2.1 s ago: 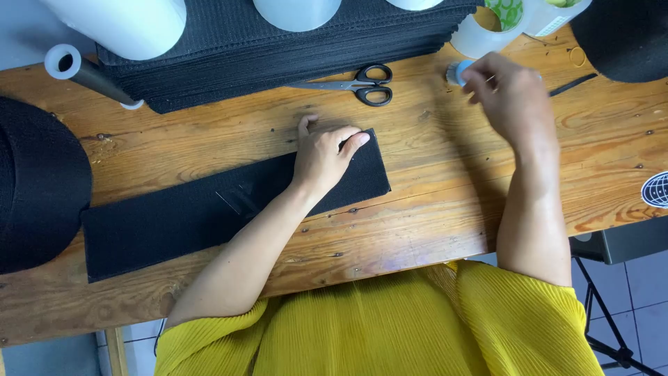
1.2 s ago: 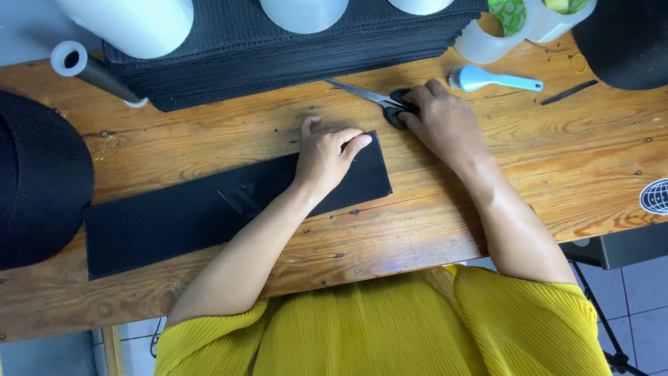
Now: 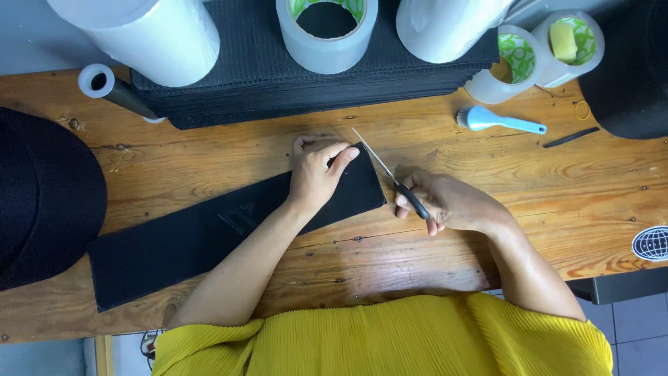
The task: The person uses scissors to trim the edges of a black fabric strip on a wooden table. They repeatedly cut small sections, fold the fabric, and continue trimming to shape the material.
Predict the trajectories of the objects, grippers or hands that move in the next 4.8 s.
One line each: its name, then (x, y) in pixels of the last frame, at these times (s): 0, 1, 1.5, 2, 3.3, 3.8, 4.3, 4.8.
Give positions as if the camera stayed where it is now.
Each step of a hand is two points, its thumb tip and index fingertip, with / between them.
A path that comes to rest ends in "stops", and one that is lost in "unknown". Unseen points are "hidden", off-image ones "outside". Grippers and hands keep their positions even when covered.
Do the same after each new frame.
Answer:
black-handled scissors: (395, 181) (386, 187) (392, 201) stops
left hand: (359, 148)/(354, 146) (355, 147)/(351, 146) (361, 155)/(358, 153) (361, 158)/(360, 156) (362, 161)/(360, 160) (365, 164)/(365, 163) stops
right hand: (394, 205)/(405, 202) (379, 207)/(393, 210) (390, 228)/(400, 220) (391, 234)/(404, 219) (389, 235)/(406, 225) (391, 229)/(410, 218) (389, 232)/(409, 213) (390, 237)/(410, 218)

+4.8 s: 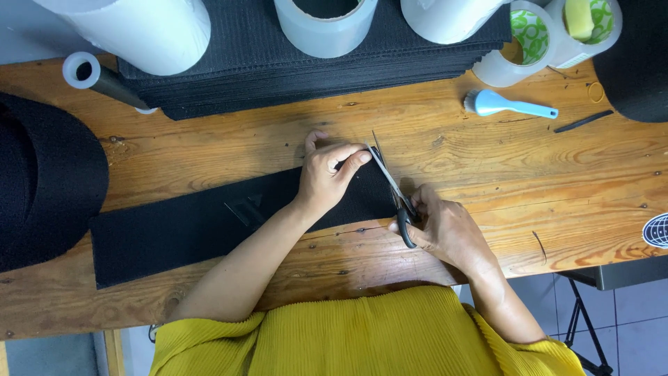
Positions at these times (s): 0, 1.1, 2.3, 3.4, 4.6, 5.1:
right hand: (396, 229)/(415, 210) (391, 228)/(413, 213) (401, 217)/(412, 196) (392, 218)/(411, 204) stops

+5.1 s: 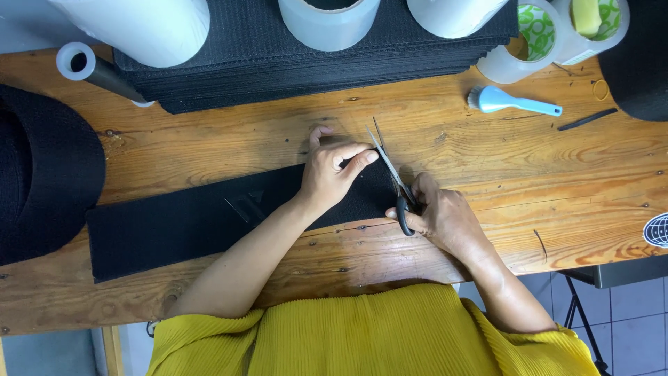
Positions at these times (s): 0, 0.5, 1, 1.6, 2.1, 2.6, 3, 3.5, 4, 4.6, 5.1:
right hand: (394, 215)/(416, 198) (392, 214)/(415, 196) (389, 214)/(414, 196) (394, 213)/(419, 197) (392, 211)/(415, 196) (402, 212)/(424, 198) (404, 214)/(417, 204) (400, 213)/(419, 193) (409, 214)/(429, 196) (397, 216)/(416, 198) (399, 213)/(422, 199)

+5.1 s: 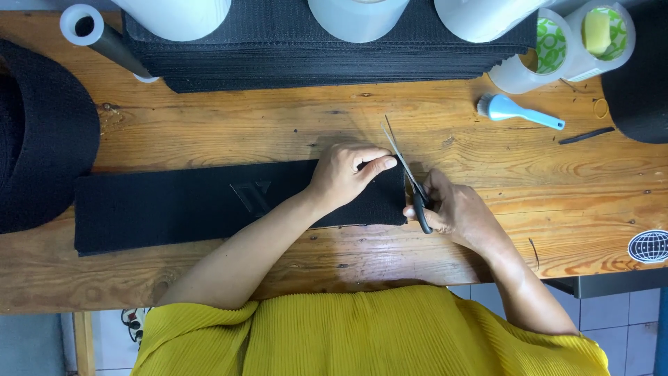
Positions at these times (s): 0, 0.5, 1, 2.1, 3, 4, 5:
black-handled scissors: (412, 181) (418, 182) (423, 183) (425, 184) (433, 179) (427, 179) (426, 179)
left hand: (393, 155)/(394, 159) (394, 158)/(396, 160) (395, 162)/(396, 167) (400, 164)/(397, 169) (396, 163)/(397, 166) (398, 171)/(398, 166) (399, 172)/(401, 163)
right hand: (404, 212)/(426, 200) (419, 215)/(436, 201) (426, 215)/(443, 203) (432, 213)/(446, 204) (427, 208)/(429, 196) (440, 210)/(453, 192) (435, 208)/(457, 193)

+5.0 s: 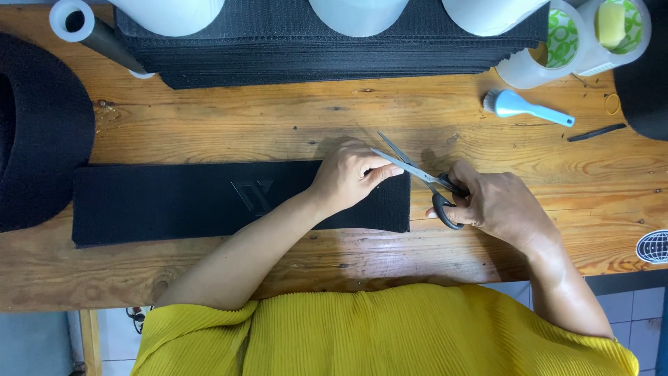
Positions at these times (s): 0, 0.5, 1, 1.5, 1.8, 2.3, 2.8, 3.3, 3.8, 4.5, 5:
black-handled scissors: (429, 178) (429, 180) (438, 145) (444, 121) stops
left hand: (402, 172)/(404, 162) (403, 171)/(403, 166) (399, 166)/(400, 158) (398, 155)/(400, 159) (398, 155)/(399, 159) (402, 157)/(401, 154) stops
right hand: (438, 208)/(461, 193) (438, 205)/(459, 198) (454, 174)/(469, 156) (469, 144)/(478, 125) (423, 146)/(418, 137) (410, 171)/(407, 159) (414, 166)/(407, 163) (411, 171)/(408, 169) (412, 170)/(410, 169) (400, 186)/(414, 196) (397, 183)/(416, 193)

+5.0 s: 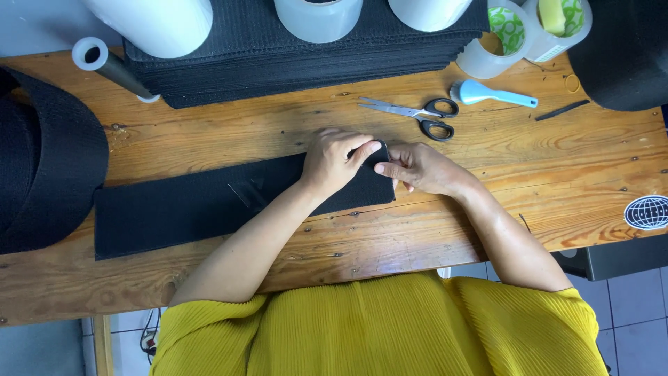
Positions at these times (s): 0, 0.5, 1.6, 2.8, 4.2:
black fabric strip: (244, 195) (253, 193) (276, 252) (258, 245) (257, 241)
black-handled scissors: (415, 113) (415, 113) (415, 113) (415, 114) (413, 133)
left hand: (375, 141)/(373, 146) (367, 140)/(364, 113) (333, 174)/(319, 186) (307, 159)/(300, 166) (314, 165)/(313, 159)
right hand: (376, 170)/(395, 178) (381, 156)/(398, 173) (345, 165)/(374, 171) (420, 136)/(427, 117) (392, 159)/(392, 133)

